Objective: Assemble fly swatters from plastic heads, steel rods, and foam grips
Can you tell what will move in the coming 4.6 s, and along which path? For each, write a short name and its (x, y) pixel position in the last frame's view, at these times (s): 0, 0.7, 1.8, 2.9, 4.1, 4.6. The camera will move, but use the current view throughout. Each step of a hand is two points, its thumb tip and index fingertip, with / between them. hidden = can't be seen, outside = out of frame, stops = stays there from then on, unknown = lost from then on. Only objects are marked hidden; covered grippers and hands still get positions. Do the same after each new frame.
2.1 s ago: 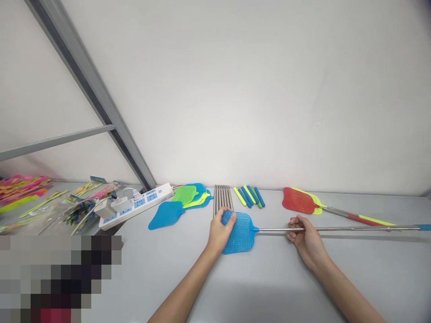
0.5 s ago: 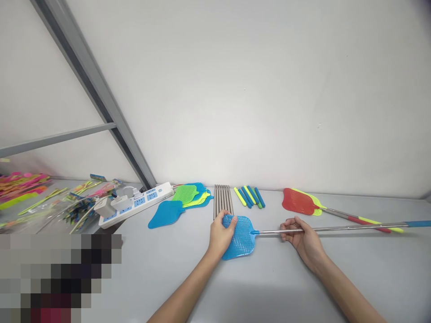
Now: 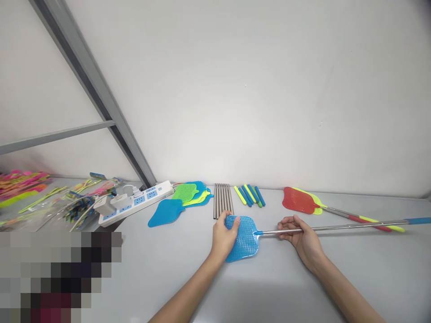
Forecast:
blue fly swatter with telescopic steel rod and blue grip: (279, 232) (282, 233) (281, 230) (287, 230) (285, 240) (285, 238)
left hand: (238, 218)/(235, 217) (239, 218)/(236, 217) (237, 213)/(233, 212) (239, 215)/(235, 212) (245, 224)/(241, 224) (246, 222)/(242, 222)
right hand: (293, 216)/(285, 222) (290, 216)/(281, 224) (289, 216)/(280, 224) (315, 215)/(324, 229) (305, 222)/(308, 239) (300, 219)/(305, 237)

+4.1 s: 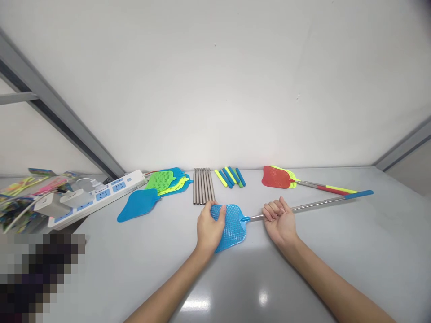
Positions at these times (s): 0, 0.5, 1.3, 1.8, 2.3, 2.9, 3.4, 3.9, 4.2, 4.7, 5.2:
blue fly swatter with telescopic steel rod and blue grip: (263, 216) (262, 215) (262, 206) (256, 203) (257, 209) (258, 212) stops
left hand: (225, 207)/(221, 207) (225, 205)/(222, 205) (220, 200)/(217, 199) (213, 196)/(210, 195) (214, 199)/(211, 200) (215, 200)/(211, 201) (215, 200)/(212, 202) stops
right hand: (281, 198)/(283, 213) (276, 196)/(280, 211) (278, 191)/(278, 193) (301, 187)/(304, 188) (298, 197)/(302, 204) (301, 200)/(303, 209) (298, 201)/(301, 211) (296, 201)/(299, 211) (295, 201)/(297, 212) (293, 201)/(295, 212) (292, 202)/(293, 212)

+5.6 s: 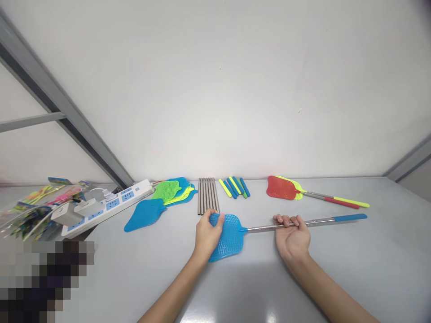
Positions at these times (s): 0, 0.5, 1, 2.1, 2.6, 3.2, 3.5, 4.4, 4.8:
blue fly swatter with telescopic steel rod and blue grip: (265, 229) (265, 230) (266, 231) (266, 220) (265, 224) stops
right hand: (296, 216)/(296, 227) (292, 219)/(292, 229) (290, 219)/(290, 230) (301, 203)/(309, 207) (300, 208)/(308, 212) (298, 210)/(307, 215) stops

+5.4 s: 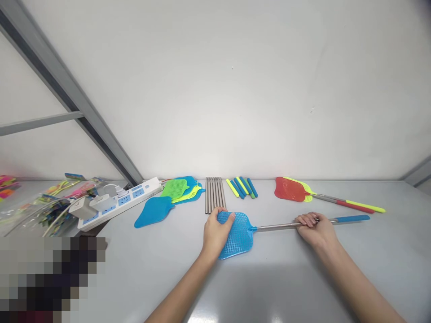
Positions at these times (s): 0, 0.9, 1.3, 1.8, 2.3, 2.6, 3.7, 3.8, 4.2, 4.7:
blue fly swatter with telescopic steel rod and blue grip: (273, 227) (274, 227) (274, 227) (273, 229) (275, 231) (276, 232) (275, 236) (274, 235) (273, 229) (270, 226)
left hand: (233, 214)/(228, 213) (230, 212)/(228, 209) (232, 213)/(229, 212) (232, 216)/(229, 217) (235, 218)/(232, 218) (237, 219)/(235, 221) (240, 220)/(237, 221) (240, 220)/(237, 221) (236, 217)/(234, 216) (233, 214)/(231, 213)
right hand: (309, 215)/(319, 221) (309, 215)/(320, 220) (309, 213)/(320, 220) (311, 212)/(317, 223) (302, 215)/(309, 227) (300, 215)/(307, 228) (291, 220)/(297, 233) (291, 220)/(297, 232) (296, 215)/(295, 220) (314, 213)/(313, 211)

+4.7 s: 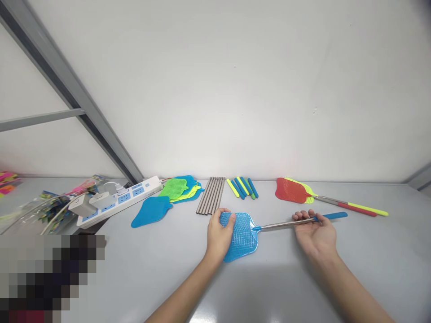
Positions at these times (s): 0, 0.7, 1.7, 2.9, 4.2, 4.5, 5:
blue fly swatter with telescopic steel rod and blue grip: (271, 227) (270, 228) (269, 243) (267, 243) (264, 241) stops
left hand: (233, 214)/(231, 213) (253, 232)/(251, 228) (259, 246)/(257, 261) (258, 246)/(256, 260) (257, 243)/(254, 258) stops
right hand: (315, 215)/(314, 213) (310, 215)/(312, 217) (309, 206)/(315, 219) (298, 212)/(304, 229) (316, 215)/(319, 225) (313, 216)/(316, 226) (305, 218)/(308, 229)

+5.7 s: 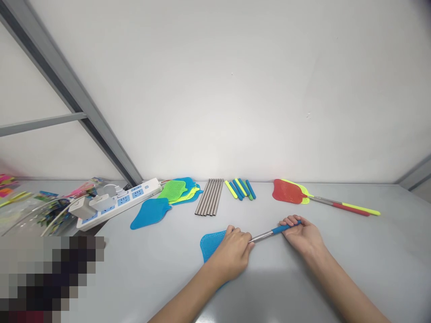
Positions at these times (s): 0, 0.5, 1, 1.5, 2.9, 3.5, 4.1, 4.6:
left hand: (255, 243)/(251, 251) (254, 247)/(251, 258) (254, 246)/(250, 256) (255, 245)/(252, 254) (255, 240)/(254, 248) (253, 236)/(252, 241) stops
right hand: (295, 218)/(302, 220) (301, 218)/(307, 230) (299, 218)/(306, 230) (301, 213)/(311, 223) (299, 212)/(308, 221) (298, 213)/(306, 218) (305, 209)/(310, 213) (309, 204)/(311, 210)

